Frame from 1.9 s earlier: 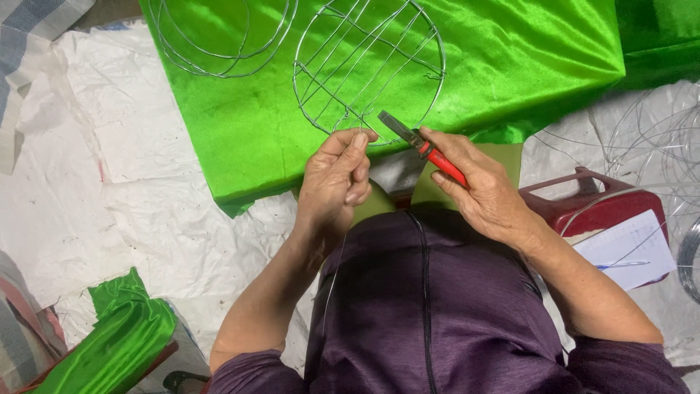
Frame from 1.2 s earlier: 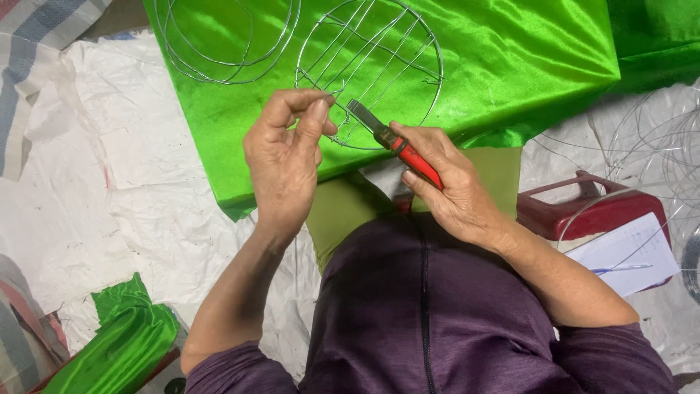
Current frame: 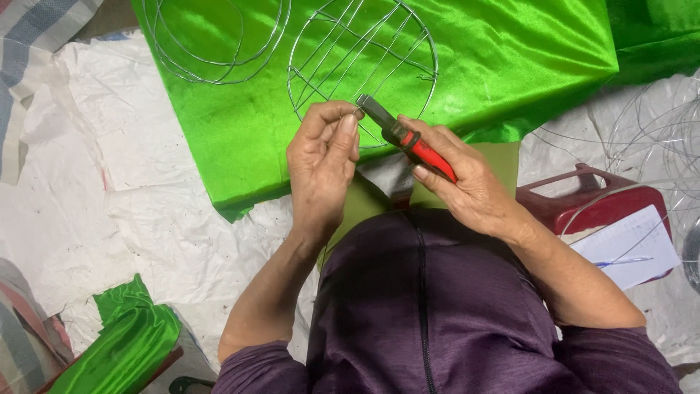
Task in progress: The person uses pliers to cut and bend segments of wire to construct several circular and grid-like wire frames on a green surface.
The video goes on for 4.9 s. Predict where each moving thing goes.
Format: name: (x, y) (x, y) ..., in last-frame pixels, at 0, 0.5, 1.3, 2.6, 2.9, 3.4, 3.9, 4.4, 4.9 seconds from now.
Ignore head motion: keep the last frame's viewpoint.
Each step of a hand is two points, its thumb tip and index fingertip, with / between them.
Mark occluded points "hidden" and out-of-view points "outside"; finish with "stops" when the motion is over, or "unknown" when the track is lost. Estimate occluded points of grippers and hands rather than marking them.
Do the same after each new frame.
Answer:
red-handled pliers: (408, 139) (413, 133) (419, 129) (405, 150) (400, 151) (403, 148) (400, 154) stops
thin wire segment: (337, 213) (344, 219) (342, 210) (322, 230) (325, 231) (326, 229) (312, 232) stops
left hand: (350, 116)/(360, 107) (357, 114)/(367, 107) (357, 117)/(363, 106) (349, 131)/(354, 133) (339, 133)/(345, 130) (344, 134)/(350, 131) (342, 137)/(346, 133) stops
right hand: (413, 165)/(401, 114) (415, 158)/(407, 110) (438, 134)/(421, 103) (416, 169)/(404, 131) (413, 168)/(399, 131) (415, 160)/(399, 127) (409, 175)/(395, 135) stops

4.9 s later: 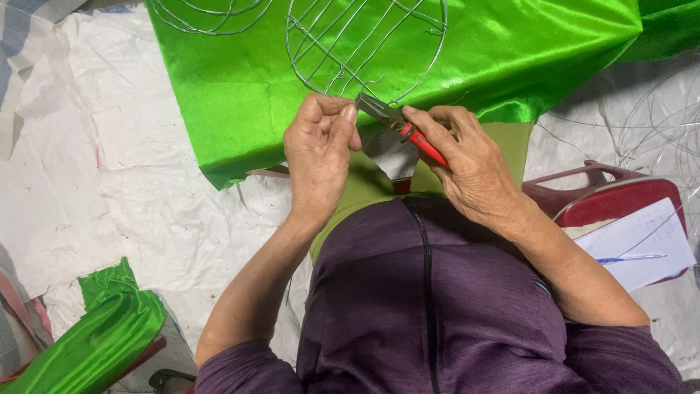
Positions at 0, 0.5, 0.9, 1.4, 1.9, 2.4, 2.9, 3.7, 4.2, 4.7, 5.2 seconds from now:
thin wire segment: (317, 202) (321, 204) (316, 205) (321, 204) (319, 205) (317, 200) (297, 190) (300, 189) stops
left hand: (353, 106)/(354, 102) (355, 112)/(357, 107) (346, 111)/(348, 107) (355, 113)/(355, 109) (353, 122)/(358, 125) (345, 119)/(350, 114) (355, 124)/(360, 125) (356, 125)/(361, 119) (360, 128)/(366, 119) (360, 131)/(367, 125) (361, 131)/(367, 127)
right hand: (420, 148)/(408, 109) (416, 154)/(405, 115) (423, 152)/(413, 105) (412, 157)/(402, 114) (417, 160)/(404, 124) (415, 166)/(404, 122) (418, 168)/(405, 126) (422, 165)/(412, 118) (418, 166)/(410, 124) (419, 167)/(410, 124) (427, 162)/(417, 118)

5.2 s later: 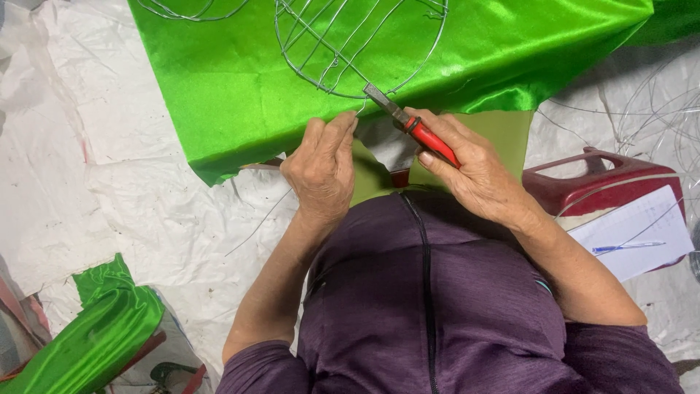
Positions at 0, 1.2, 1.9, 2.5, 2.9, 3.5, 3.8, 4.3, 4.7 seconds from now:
thin wire segment: (291, 189) (323, 200) (302, 197) (334, 197) (287, 181) (311, 197) (319, 198) (312, 190) (288, 180)
left hand: (351, 123)/(358, 118) (349, 112)/(358, 111) (360, 118)/(370, 122) (361, 109)/(372, 109) (351, 125)/(362, 109) (343, 115)/(351, 109) (354, 122)/(361, 117) (345, 115)/(355, 111) (346, 122)/(359, 97)
right hand: (421, 154)/(409, 108) (413, 152)/(401, 104) (429, 151)/(413, 110) (426, 150)/(413, 99) (435, 157)/(418, 111) (429, 149)/(417, 101) (423, 148)/(411, 102) (425, 150)/(410, 103) (429, 163)/(417, 123)

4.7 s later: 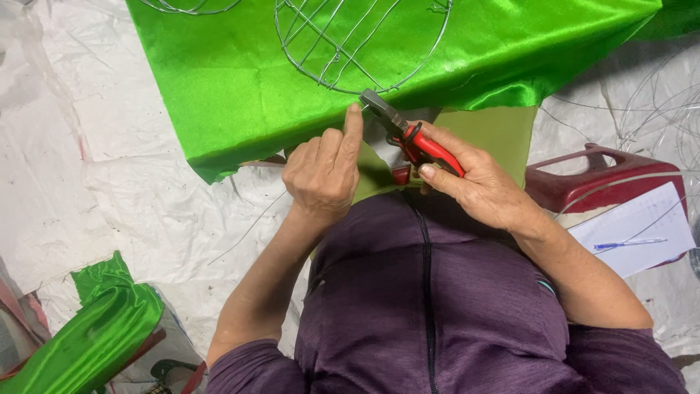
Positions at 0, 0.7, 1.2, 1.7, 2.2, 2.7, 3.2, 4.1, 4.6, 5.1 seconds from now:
red-handled pliers: (411, 135) (418, 131) (414, 123) outside outside stops
round wire grid frame: (362, 14) (362, 14) (362, 14) (362, 14) (362, 14) (362, 14) outside (356, 38) (349, 72) (344, 66)
thin wire segment: (285, 190) (282, 182) (289, 171) (299, 27) (401, 83) outside outside (356, 70) (336, 101) (325, 88)
left hand: (343, 131)/(357, 106) (348, 119)/(360, 104) (334, 91)/(341, 87) (442, 10)/(442, 15) (493, 146)/(491, 159) outside outside (186, 61)/(183, 30) (212, 90)/(181, 53) (226, 82)/(195, 25)
right hand: (427, 169)/(416, 129) (425, 157)/(414, 113) (426, 150)/(413, 102) outside (404, 80)/(379, 68) outside outside (383, 96)/(364, 68) (357, 121)/(341, 103) (358, 112)/(338, 97)

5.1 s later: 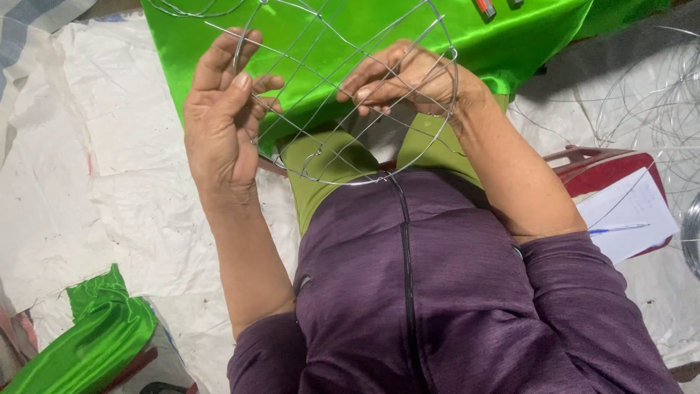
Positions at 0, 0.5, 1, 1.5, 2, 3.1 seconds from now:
round wire grid frame: (348, 77) (307, 61) (307, 53) (311, 50) (279, 46) (299, 48)
thin wire segment: (334, 85) (310, 76) (305, 80) (297, 81) (270, 73) (296, 70)
left hand: (254, 77)/(232, 32) (213, 76)/(174, 37) (210, 77)/(180, 54) (213, 69)/(194, 47) (187, 70)/(168, 53) (203, 66)/(183, 49)
right hand: (361, 104)/(344, 93) (395, 99)/(378, 94) (398, 111)/(384, 97) (392, 99)/(378, 97) (412, 71)/(385, 85) (409, 103)/(396, 96)

